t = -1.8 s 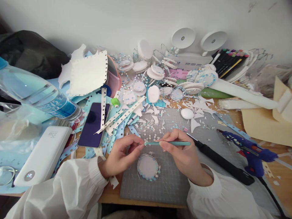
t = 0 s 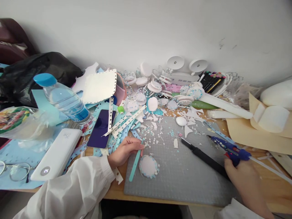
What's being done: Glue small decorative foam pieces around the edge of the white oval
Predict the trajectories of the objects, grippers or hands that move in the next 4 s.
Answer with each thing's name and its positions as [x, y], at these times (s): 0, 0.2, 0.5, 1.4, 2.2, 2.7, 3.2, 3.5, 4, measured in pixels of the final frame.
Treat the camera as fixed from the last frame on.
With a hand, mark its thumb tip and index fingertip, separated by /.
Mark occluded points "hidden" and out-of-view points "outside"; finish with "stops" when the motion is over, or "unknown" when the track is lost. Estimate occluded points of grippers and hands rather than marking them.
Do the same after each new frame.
teal tweezers: [136, 164] [136, 164] [136, 163] [139, 163] [140, 163] [138, 164] [140, 166] [143, 165] [180, 143]
blue hot glue gun: [232, 150] [250, 151] [237, 139] [176, 139] [179, 139] [235, 148] [230, 149] stops
left hand: [145, 146]/[141, 157] [145, 146]/[141, 157] [145, 147]/[141, 157] [148, 149]/[144, 162] [148, 149]/[144, 162] [147, 147]/[144, 159] [147, 146]/[146, 157] [146, 144]/[144, 155] [147, 144]/[149, 149]
right hand: [223, 159]/[236, 164] [232, 155]/[247, 163] [212, 142]/[229, 155] [172, 148]/[181, 158] [174, 146]/[178, 152] [225, 155]/[235, 157] unknown

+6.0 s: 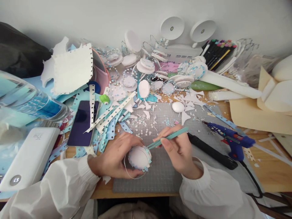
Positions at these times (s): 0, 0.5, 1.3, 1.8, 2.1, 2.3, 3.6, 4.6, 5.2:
teal tweezers: [168, 138] [165, 136] [161, 137] [164, 132] [174, 123] [171, 124] [157, 142] [154, 141] [154, 142]
left hand: [142, 172]/[144, 147] [141, 172]/[144, 147] [142, 174]/[146, 149] [141, 173]/[145, 147] [140, 172]/[144, 146] [141, 174]/[144, 148] [131, 141]/[133, 139] [133, 140]/[132, 142] [132, 143]/[129, 144]
right hand: [164, 139]/[165, 138] [161, 137]/[162, 137] [158, 137]/[159, 139] [163, 130]/[163, 131] [168, 123]/[171, 121] [165, 124]/[169, 122] [153, 147]/[157, 145] [150, 147]/[154, 144] [150, 147]/[153, 145]

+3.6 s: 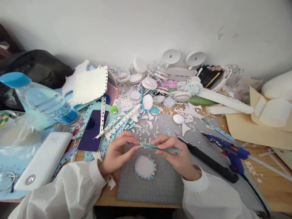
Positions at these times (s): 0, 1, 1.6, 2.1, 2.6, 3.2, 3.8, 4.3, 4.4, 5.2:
teal tweezers: [161, 148] [158, 148] [158, 148] [156, 148] [158, 148] [155, 153] [181, 130] [165, 137] [165, 138] [183, 131]
left hand: [138, 147]/[139, 145] [139, 145]/[139, 147] [138, 148]/[136, 149] [140, 153]/[138, 154] [139, 146]/[139, 147] [136, 145]/[135, 147] [134, 139]/[134, 144] [134, 137]/[131, 143] [135, 138]/[133, 140] [130, 133]/[124, 151]
right hand: [157, 152]/[160, 151] [155, 152]/[158, 150] [154, 153]/[157, 150] [155, 148]/[156, 147] [156, 151]/[157, 147] [151, 156]/[150, 152] [172, 129]/[174, 129] [159, 136]/[159, 138] [159, 136]/[159, 137] [176, 128]/[179, 132]

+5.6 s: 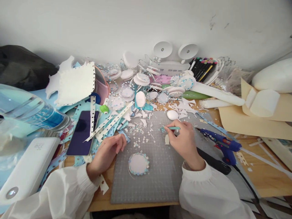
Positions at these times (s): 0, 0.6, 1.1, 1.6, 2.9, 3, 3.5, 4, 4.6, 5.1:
teal tweezers: [172, 128] [172, 128] [173, 128] [172, 127] [157, 136] [156, 138] [158, 138] [157, 140] [161, 137] [154, 140]
left hand: [119, 135]/[116, 154] [120, 136]/[117, 154] [120, 136]/[116, 154] [120, 136]/[116, 154] [125, 144]/[129, 157] [120, 140]/[126, 153] [118, 135]/[125, 148] [119, 135]/[124, 147] [121, 136]/[124, 148] [135, 148]/[138, 144]
right hand: [166, 127]/[168, 130] [166, 127]/[168, 130] [168, 126]/[170, 129] [167, 127]/[169, 130] [152, 137]/[153, 138] [151, 138]/[152, 139] [153, 138]/[154, 141] [152, 139]/[153, 141] [156, 137]/[158, 139] [152, 139]/[155, 140]

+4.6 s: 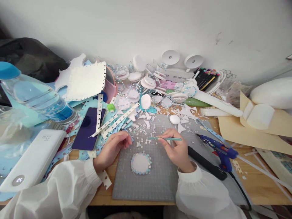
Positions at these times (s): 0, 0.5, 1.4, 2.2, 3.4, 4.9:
teal tweezers: [166, 139] [159, 141] [159, 141] [159, 162] [125, 164] [124, 168]
blue hot glue gun: [220, 149] [220, 149] [220, 149] [220, 149] [235, 147] [168, 142]
left hand: [128, 134]/[130, 145] [140, 146]/[142, 144] [140, 147]/[140, 149] [137, 146]/[138, 153] [135, 151]/[123, 159] [135, 156]/[120, 157]
right hand: [160, 138]/[163, 140] [157, 139]/[159, 140] [157, 140]/[158, 141] [153, 153]/[151, 159] [220, 151]/[235, 162] [164, 145]/[166, 137]

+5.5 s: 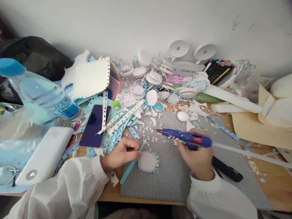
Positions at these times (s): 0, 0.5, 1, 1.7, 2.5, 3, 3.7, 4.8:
teal tweezers: [131, 166] [132, 168] [137, 168] [159, 163] [170, 139] [170, 140] [167, 140] [174, 129]
blue hot glue gun: [188, 139] [236, 147] stops
left hand: [143, 154]/[128, 155] [144, 153]/[127, 154] [145, 151]/[141, 161] [144, 142]/[135, 157] [149, 152]/[145, 157] stops
right hand: [181, 139]/[190, 134] [227, 150]/[236, 154] [209, 185]/[203, 175] [157, 153]/[153, 158] [167, 140]/[166, 141] [166, 142]/[165, 144] [164, 141]/[163, 143] [171, 130]/[172, 131]

